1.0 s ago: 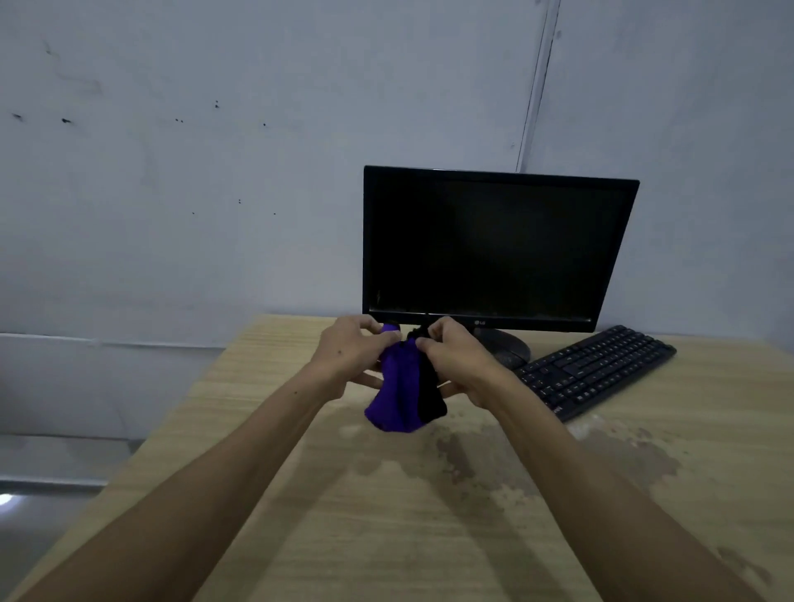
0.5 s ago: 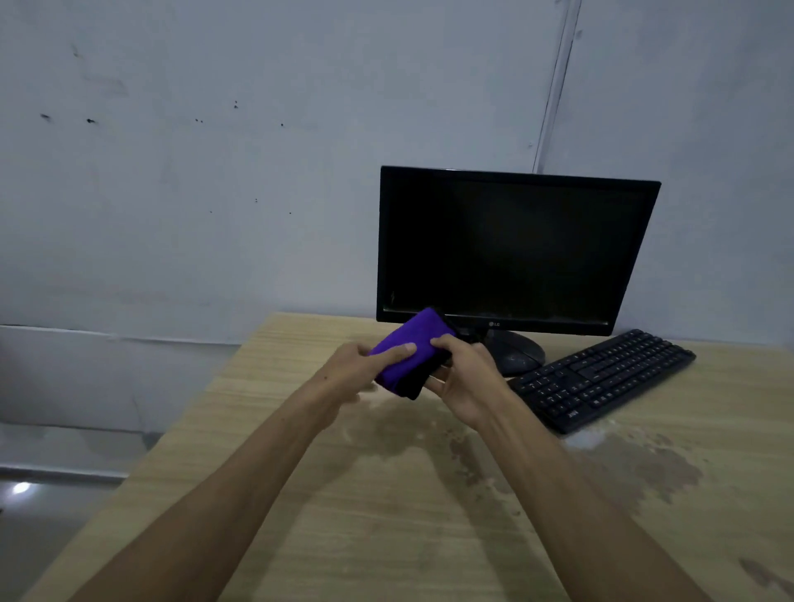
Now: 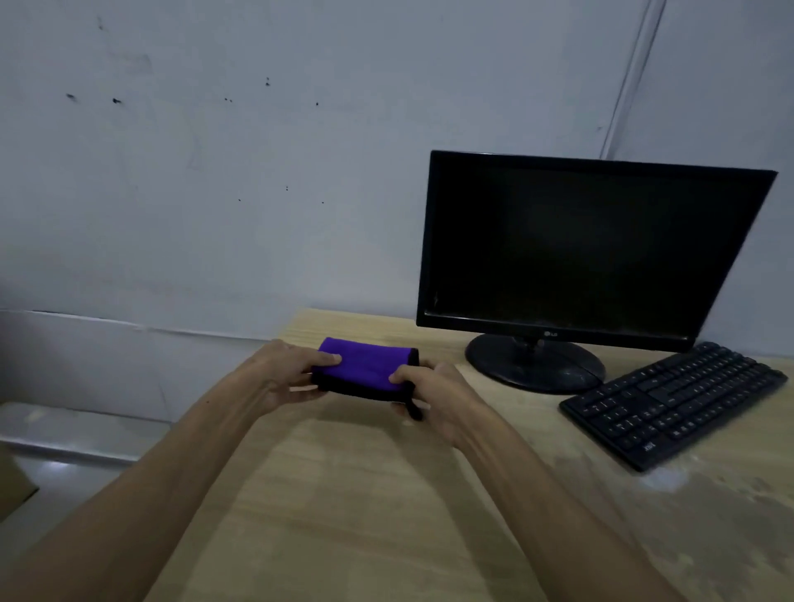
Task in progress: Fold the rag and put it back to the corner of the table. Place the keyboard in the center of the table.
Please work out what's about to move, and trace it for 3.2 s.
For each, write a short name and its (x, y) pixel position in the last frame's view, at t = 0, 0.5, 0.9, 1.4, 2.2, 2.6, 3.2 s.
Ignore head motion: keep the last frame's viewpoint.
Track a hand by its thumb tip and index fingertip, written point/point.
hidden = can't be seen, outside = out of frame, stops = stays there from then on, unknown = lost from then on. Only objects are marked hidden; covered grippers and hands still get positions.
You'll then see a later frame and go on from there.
purple and black rag: (366, 369) (332, 326) (336, 326) stops
black keyboard: (676, 402) (676, 402) (676, 402) (676, 402) (673, 399) (618, 417) (546, 422)
left hand: (344, 366)/(329, 360) (313, 326)/(305, 314) (322, 335)/(324, 329) (460, 372)/(462, 370) (672, 459)/(600, 388) (577, 465)/(555, 371) (471, 459)/(481, 390)
right hand: (388, 379)/(396, 369) (357, 321)/(364, 304) (347, 332)/(355, 326) (481, 361)/(473, 352) (707, 416)/(698, 407) (702, 422)/(714, 429) (663, 430)/(715, 430)

